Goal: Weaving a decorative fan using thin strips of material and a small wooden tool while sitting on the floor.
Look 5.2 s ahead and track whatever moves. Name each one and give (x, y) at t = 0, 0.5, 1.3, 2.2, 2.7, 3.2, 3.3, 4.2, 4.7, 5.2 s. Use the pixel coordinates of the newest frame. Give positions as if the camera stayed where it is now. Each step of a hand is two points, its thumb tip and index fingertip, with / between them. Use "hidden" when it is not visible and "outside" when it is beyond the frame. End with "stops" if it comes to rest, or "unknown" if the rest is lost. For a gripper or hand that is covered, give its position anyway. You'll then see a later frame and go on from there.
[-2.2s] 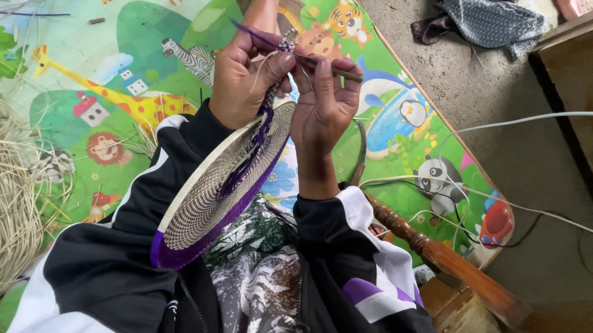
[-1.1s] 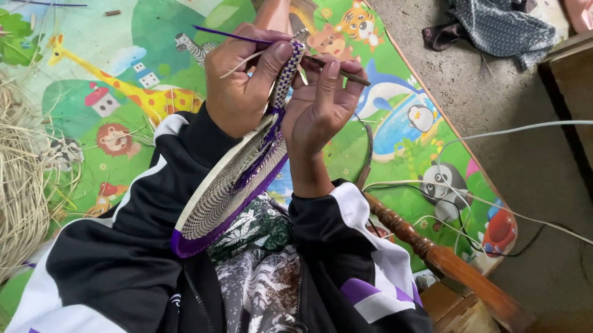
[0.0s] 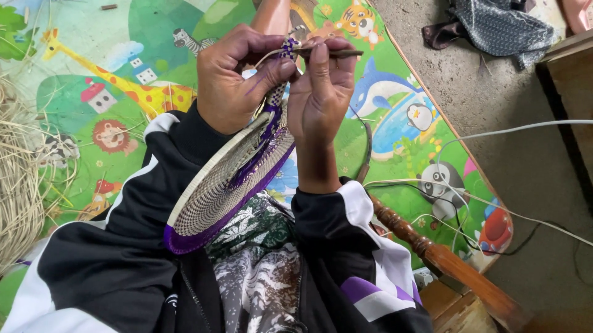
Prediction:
purple and cream woven fan: (233, 178) (238, 177) (234, 178) (233, 177) (232, 178) (226, 181) (226, 179) (240, 172) (254, 165) (260, 174)
small wooden stick tool: (334, 53) (315, 34) (320, 41) (311, 44) (314, 49) (305, 48) (302, 45) (334, 48) (349, 74) (360, 75)
left hand: (294, 68)/(285, 48) (286, 69)/(282, 49) (285, 89)/(293, 82) (265, 61)/(246, 70) (270, 57)/(253, 66) (263, 58)/(246, 60) (266, 55)/(251, 52) (284, 80)/(284, 30) (310, 40)/(305, 32) (311, 47)/(321, 51)
right hand: (323, 54)/(331, 42) (315, 42)/(312, 29) (310, 47)/(309, 34) (309, 47)/(309, 34) (306, 53)/(309, 39) (293, 60)/(287, 46) (291, 61)/(283, 48) (334, 47)/(326, 43) (353, 76)/(351, 65) (356, 74)/(361, 66)

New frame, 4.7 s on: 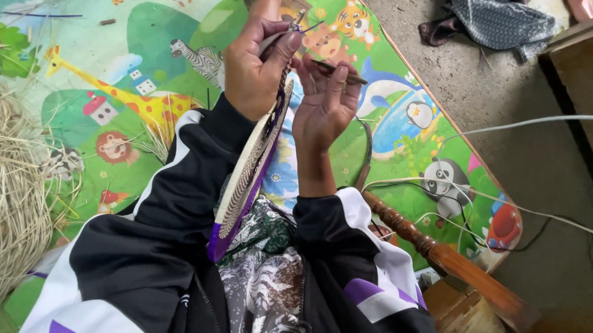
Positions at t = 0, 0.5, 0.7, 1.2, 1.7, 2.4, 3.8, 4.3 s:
purple and cream woven fan: (250, 168) (256, 177) (254, 178) (251, 177) stops
small wooden stick tool: (339, 72) (349, 72) (348, 71) (346, 66) (341, 63) (330, 55) (342, 72) (341, 76)
left hand: (297, 41)/(292, 34) (298, 48)/(309, 52) (296, 48)/(308, 51) (297, 54)/(302, 50) (292, 52)/(297, 53) (293, 54)/(298, 58) (286, 54)/(291, 50) (290, 56)/(294, 56)
right hand: (344, 74)/(341, 63) (346, 72)/(350, 63) (344, 71)/(349, 63) (344, 68)/(347, 59) (337, 65)/(341, 56) (332, 58)/(330, 48) (335, 71)/(341, 65) (329, 72)/(338, 69)

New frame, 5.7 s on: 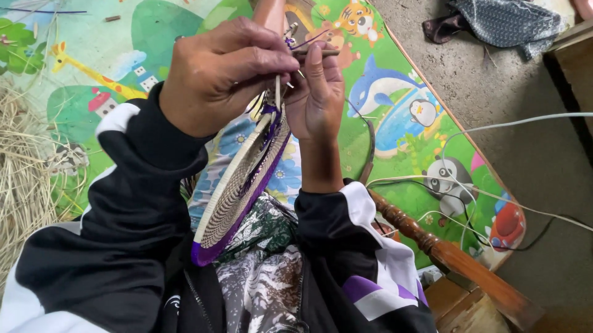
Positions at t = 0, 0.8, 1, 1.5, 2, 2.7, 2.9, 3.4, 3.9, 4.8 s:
small wooden stick tool: (317, 53) (314, 57) (312, 57) (311, 59) (309, 59) (304, 64) (303, 64) stops
left hand: (275, 70)/(293, 59) (270, 83)/(261, 75) (260, 71)/(244, 69) (261, 70)/(243, 67) (266, 67)/(245, 64) (269, 61)/(251, 60) (268, 59)/(249, 60) (263, 57)/(247, 59) (262, 73)/(246, 57) (267, 61)/(252, 55)
right hand: (321, 56)/(314, 50) (318, 59)/(312, 51) (317, 58)/(308, 54) (314, 59)/(304, 55) (314, 60)/(302, 58) (310, 63)/(307, 58) (307, 65)/(305, 58) (302, 65)/(301, 57) stops

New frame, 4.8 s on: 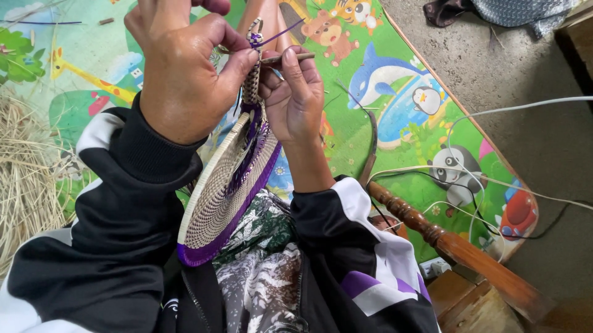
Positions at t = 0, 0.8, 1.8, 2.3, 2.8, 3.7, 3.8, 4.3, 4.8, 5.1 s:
purple and cream woven fan: (231, 180) (236, 165) (245, 177) (243, 167) (231, 182) (236, 191) (235, 191) (243, 194) (246, 198) (252, 203)
small wooden stick tool: (287, 58) (341, 55) (327, 47) (344, 87) (346, 113) (348, 157) (348, 157) hidden hidden hidden
curved knife with wooden handle: (372, 152) (372, 152) (372, 152) (372, 152) (372, 152) (398, 165) (395, 149) (372, 103) (386, 123) (406, 130)
left hand: (254, 56)/(237, 51) (265, 67)/(258, 35) (283, 74)/(277, 49) (267, 68)/(268, 55) (286, 71)/(289, 62) (290, 84)/(294, 78) (292, 84)/(298, 72) (304, 90)/(309, 72) (318, 98)/(306, 74) (329, 98)/(312, 76)
right hand: (294, 59)/(291, 52) (326, 56)/(320, 43) (312, 41)/(300, 33) (336, 85)/(335, 81) (346, 146)/(359, 142) (386, 159)/(403, 154) (384, 149)/(396, 139) (332, 91)/(350, 65) (338, 119)/(352, 107) (400, 122)/(392, 95)

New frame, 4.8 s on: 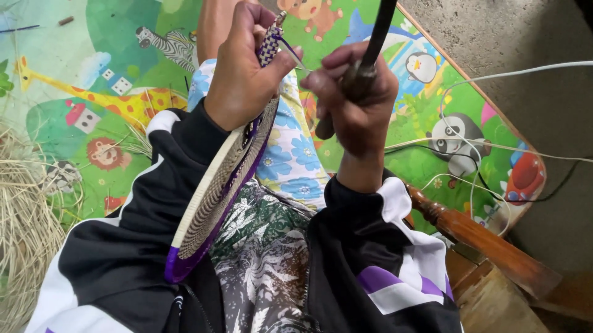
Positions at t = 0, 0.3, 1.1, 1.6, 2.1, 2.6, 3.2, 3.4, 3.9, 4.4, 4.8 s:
purple and cream woven fan: (223, 180) (228, 185) (226, 185) (227, 180) (229, 184) (231, 191) (224, 196) (218, 183) (209, 157) (242, 32) (191, 8)
curved knife with wooden handle: (363, 72) (378, 74) (355, 91) (363, 110) (349, 126) (337, 90) (335, 97) (337, 95) (307, 88) (319, 107) (287, 128)
left hand: (291, 55)/(274, 27) (303, 54)/(278, 27) (288, 95)/(286, 50) (311, 67)/(278, 17) (303, 66)/(310, 56) (307, 97)/(301, 93) (311, 82)/(304, 59) (282, 82)/(278, 41) (243, 59)/(245, 26) (221, 47)/(252, 6) (247, 64)/(246, 64)
right hand: (315, 78)/(330, 61) (390, 74)/(379, 42) (359, 77)/(343, 80) (349, 105)/(338, 91) (403, 79)/(369, 48) (323, 91)/(325, 64) (344, 79)/(325, 53) (352, 64)/(318, 47) (352, 53)/(313, 54) (374, 74)/(334, 60) (346, 87)/(333, 87)

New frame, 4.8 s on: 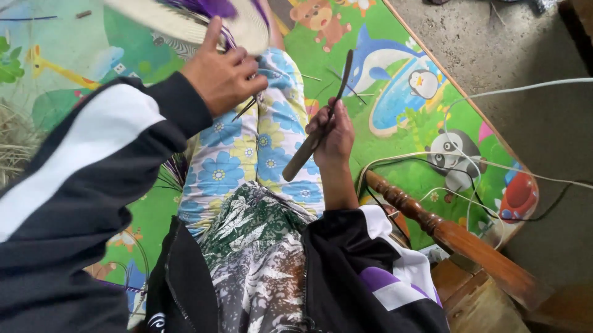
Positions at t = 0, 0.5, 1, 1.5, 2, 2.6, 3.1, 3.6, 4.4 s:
purple and cream woven fan: (204, 19) (250, 23) (271, 48) (275, 70) (273, 78) stops
curved knife with wooden handle: (329, 116) (309, 125) (306, 143) (282, 165) (282, 160) stops
left hand: (253, 74)/(251, 74) (273, 86)/(266, 90) (279, 111)/(282, 116) (275, 117)/(287, 114) (273, 135)/(271, 130) (276, 137)/(272, 134) (277, 138)/(273, 135) (278, 137)/(276, 136) (285, 117)/(283, 120)
right hand: (343, 102)/(331, 101) (320, 115)/(312, 112) (319, 130)/(310, 125) (296, 146)/(287, 145) (293, 144)/(286, 143) stops

